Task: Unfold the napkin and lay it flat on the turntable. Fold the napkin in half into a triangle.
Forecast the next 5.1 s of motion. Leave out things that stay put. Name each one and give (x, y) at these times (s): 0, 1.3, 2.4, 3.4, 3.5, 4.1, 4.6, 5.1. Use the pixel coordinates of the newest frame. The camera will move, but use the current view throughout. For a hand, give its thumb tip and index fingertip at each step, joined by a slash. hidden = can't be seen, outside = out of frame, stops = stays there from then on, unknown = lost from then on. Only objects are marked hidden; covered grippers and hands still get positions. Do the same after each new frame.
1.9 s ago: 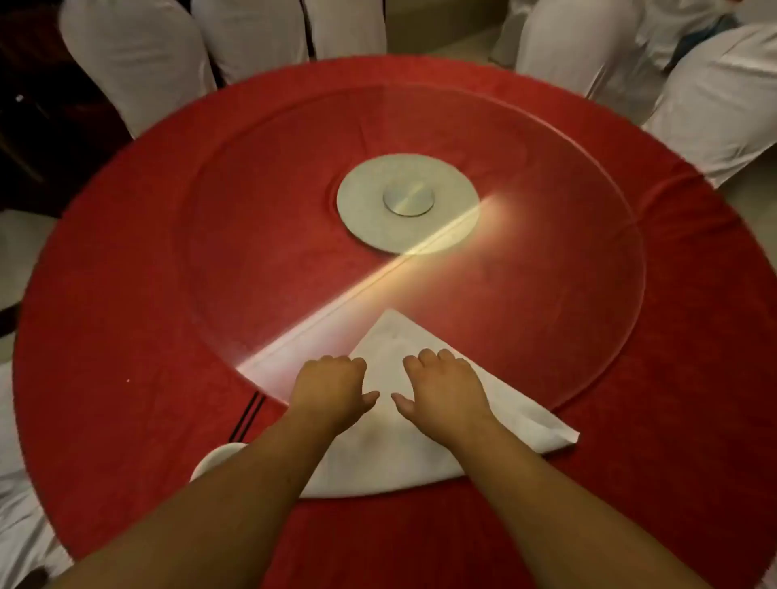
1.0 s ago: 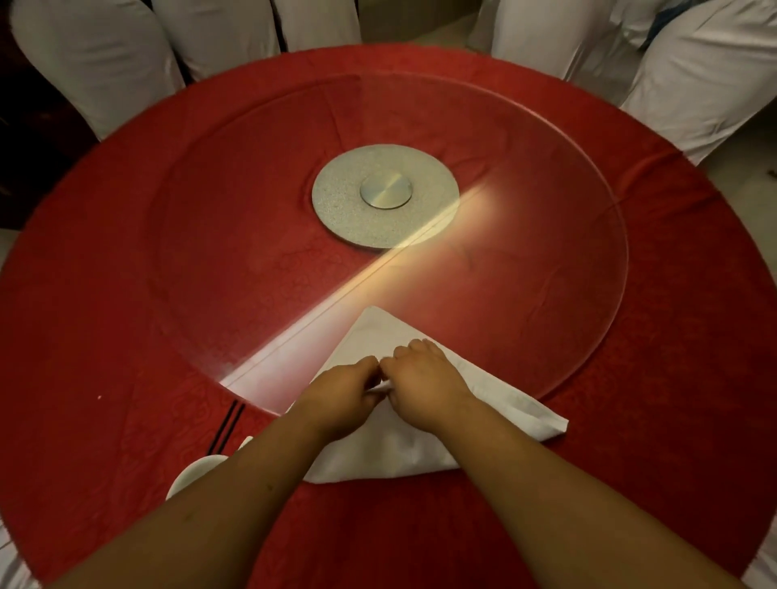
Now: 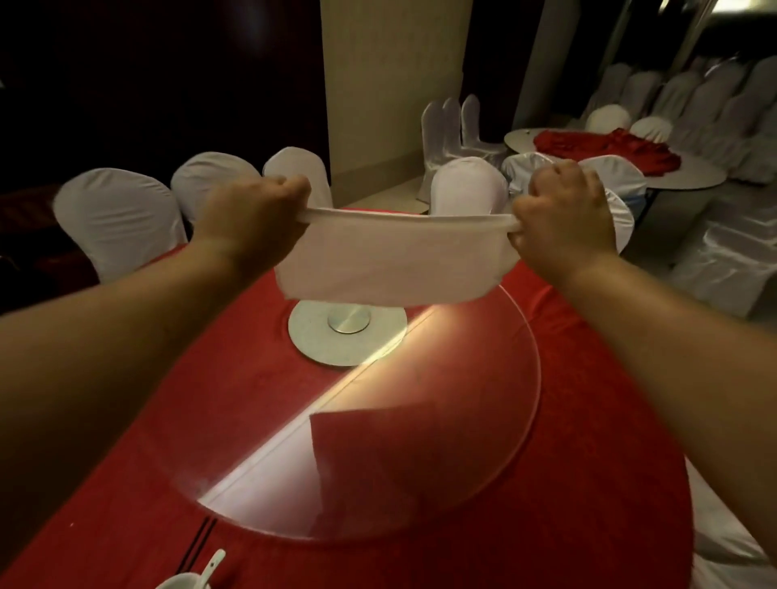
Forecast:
white cloth napkin: (398, 255) (390, 417) (389, 425) (383, 421) (383, 420) (391, 403) (409, 396) (415, 398)
left hand: (291, 200)/(279, 201) (312, 508)/(304, 510) (332, 511)/(324, 468) (340, 515)/(319, 524) (333, 496)/(320, 505) (317, 405)/(312, 393) (325, 393)/(313, 373) (324, 394)/(313, 374)
right hand: (524, 226)/(536, 213) (506, 466)/(500, 462) (444, 481)/(450, 451) (347, 529)/(347, 519) (349, 522)/(347, 511) (403, 379)/(404, 384) (431, 347)/(433, 354) (440, 349)/(446, 350)

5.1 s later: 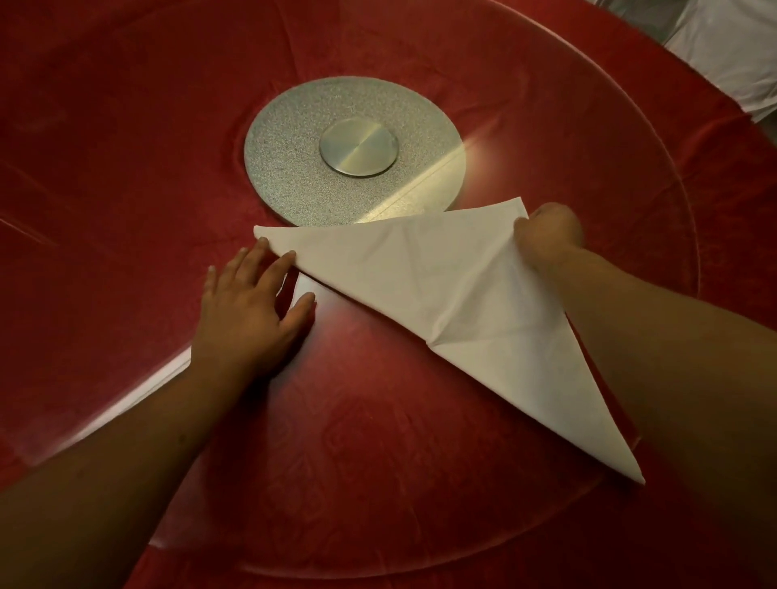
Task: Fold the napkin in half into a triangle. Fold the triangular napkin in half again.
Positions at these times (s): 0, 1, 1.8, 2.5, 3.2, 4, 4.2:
white cloth napkin: (467, 304) (467, 288) (440, 309) (438, 313) (413, 348) (373, 345) (357, 352)
left hand: (307, 294)/(286, 253) (294, 292)/(281, 254) (239, 269)/(226, 254) (256, 265)/(239, 271) (189, 389)/(176, 361) (172, 396)/(167, 381) (178, 397)/(176, 385)
right hand: (528, 223)/(534, 225) (413, 330)/(440, 283) (609, 423)/(645, 437) (617, 427)/(631, 448) (618, 368)/(634, 406) (248, 373)/(240, 359) (198, 389)/(191, 371)

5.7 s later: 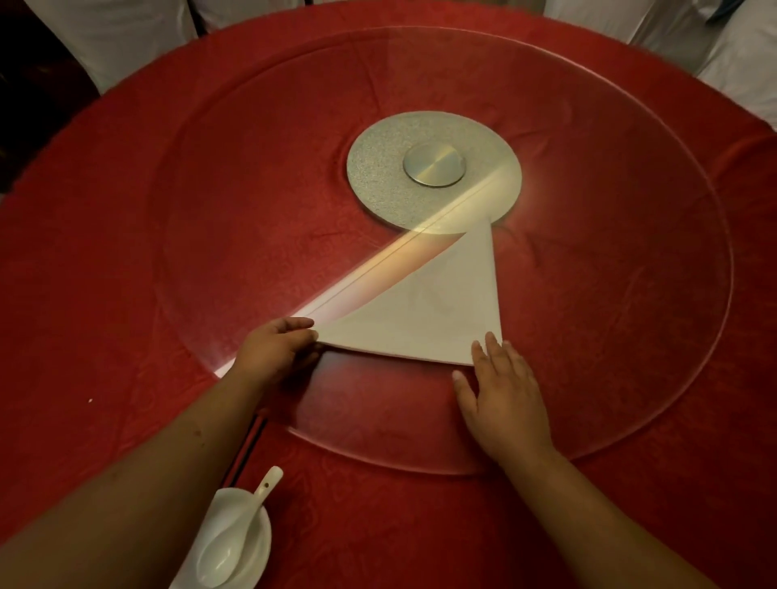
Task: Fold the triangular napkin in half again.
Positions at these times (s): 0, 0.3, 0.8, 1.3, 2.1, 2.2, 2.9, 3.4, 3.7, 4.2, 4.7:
white cloth napkin: (437, 310) (429, 306) (405, 336) (394, 338) (390, 337) (390, 337) (401, 344) (400, 352) (397, 348) (413, 335) (438, 342)
left hand: (315, 338)/(313, 329) (301, 329)/(302, 318) (389, 364)/(374, 325) (374, 364)/(363, 323) (332, 320)/(311, 283) (309, 303)/(288, 271) (309, 355)/(292, 356) (251, 339)/(251, 327) (243, 348)/(243, 338) (281, 326)/(277, 312) (390, 327)/(384, 295)
right hand: (458, 374)/(480, 341) (483, 349)/(497, 352) (400, 404)/(419, 422) (462, 360)/(467, 316) (488, 342)/(500, 304) (489, 342)/(500, 304) (405, 381)/(409, 348) (282, 352)/(298, 328) (275, 326)/(274, 316) (305, 293)/(310, 294) (512, 289)/(506, 293)

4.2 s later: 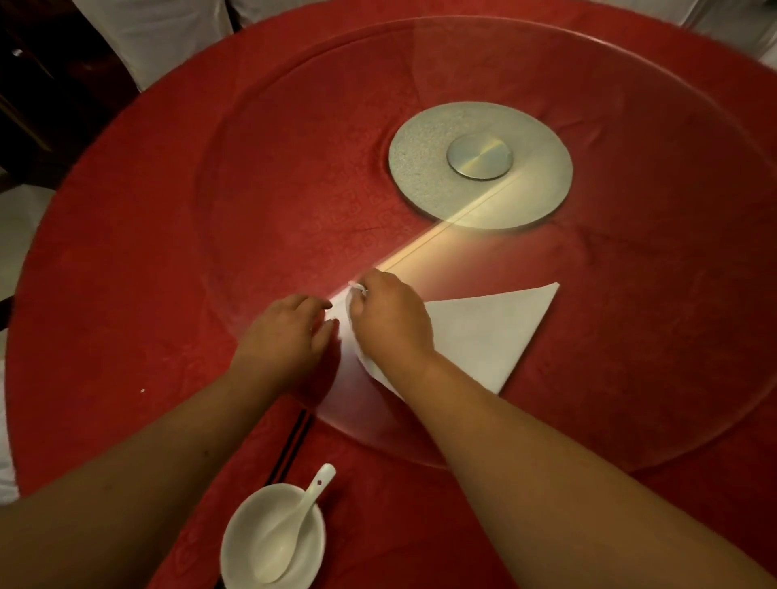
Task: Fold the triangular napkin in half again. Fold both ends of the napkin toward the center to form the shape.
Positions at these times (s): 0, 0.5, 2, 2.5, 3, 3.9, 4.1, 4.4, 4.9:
white cloth napkin: (467, 334) (487, 342) (500, 358) (501, 358) (504, 361) (509, 361) (510, 361) (522, 362) (523, 357)
left hand: (331, 322)/(326, 307) (443, 326)/(434, 292) (452, 311)/(430, 292) (465, 325)/(457, 317) (463, 310)/(446, 315) (460, 303)/(433, 308) (454, 313)/(436, 316) (452, 348)/(434, 358) (444, 348)/(425, 361)
right hand: (358, 289)/(362, 290) (570, 289)/(563, 292) (485, 321)/(489, 315) (552, 352)/(552, 342) (581, 352)/(596, 370) (588, 349)/(612, 354) (590, 345)/(607, 345) (564, 304)/(577, 278) (511, 339)/(511, 301)

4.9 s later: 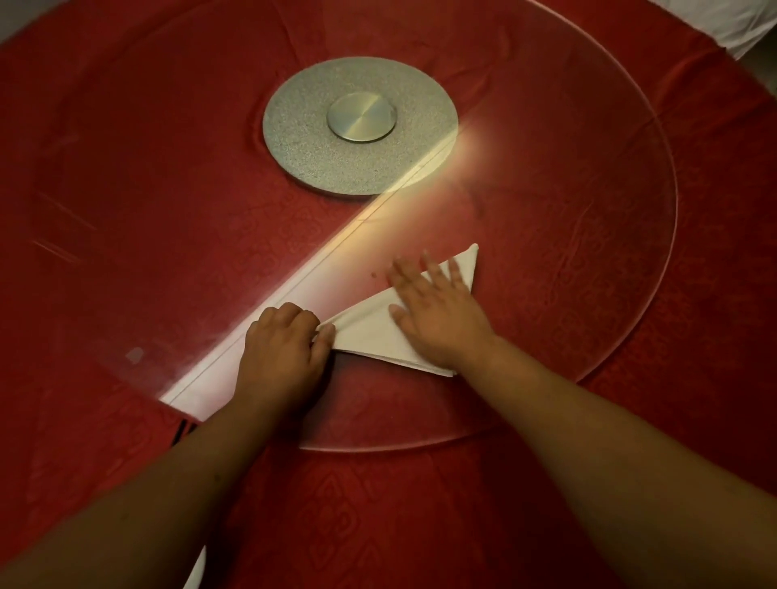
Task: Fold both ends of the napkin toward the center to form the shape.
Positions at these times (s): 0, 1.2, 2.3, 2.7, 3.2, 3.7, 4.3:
white cloth napkin: (413, 322) (428, 313) (430, 291) (393, 334) (390, 338) (406, 337) (412, 338)
left hand: (324, 326)/(310, 342) (388, 353)/(392, 322) (406, 311)/(391, 309) (370, 299)/(367, 269) (366, 309)/(360, 273) (381, 309)/(366, 279) (354, 367)/(352, 367)
right hand: (394, 306)/(394, 266) (409, 371)/(408, 362) (425, 265)/(445, 264) (376, 312)/(380, 282) (376, 321)/(390, 275) (438, 323)/(462, 283) (429, 281)/(442, 290)

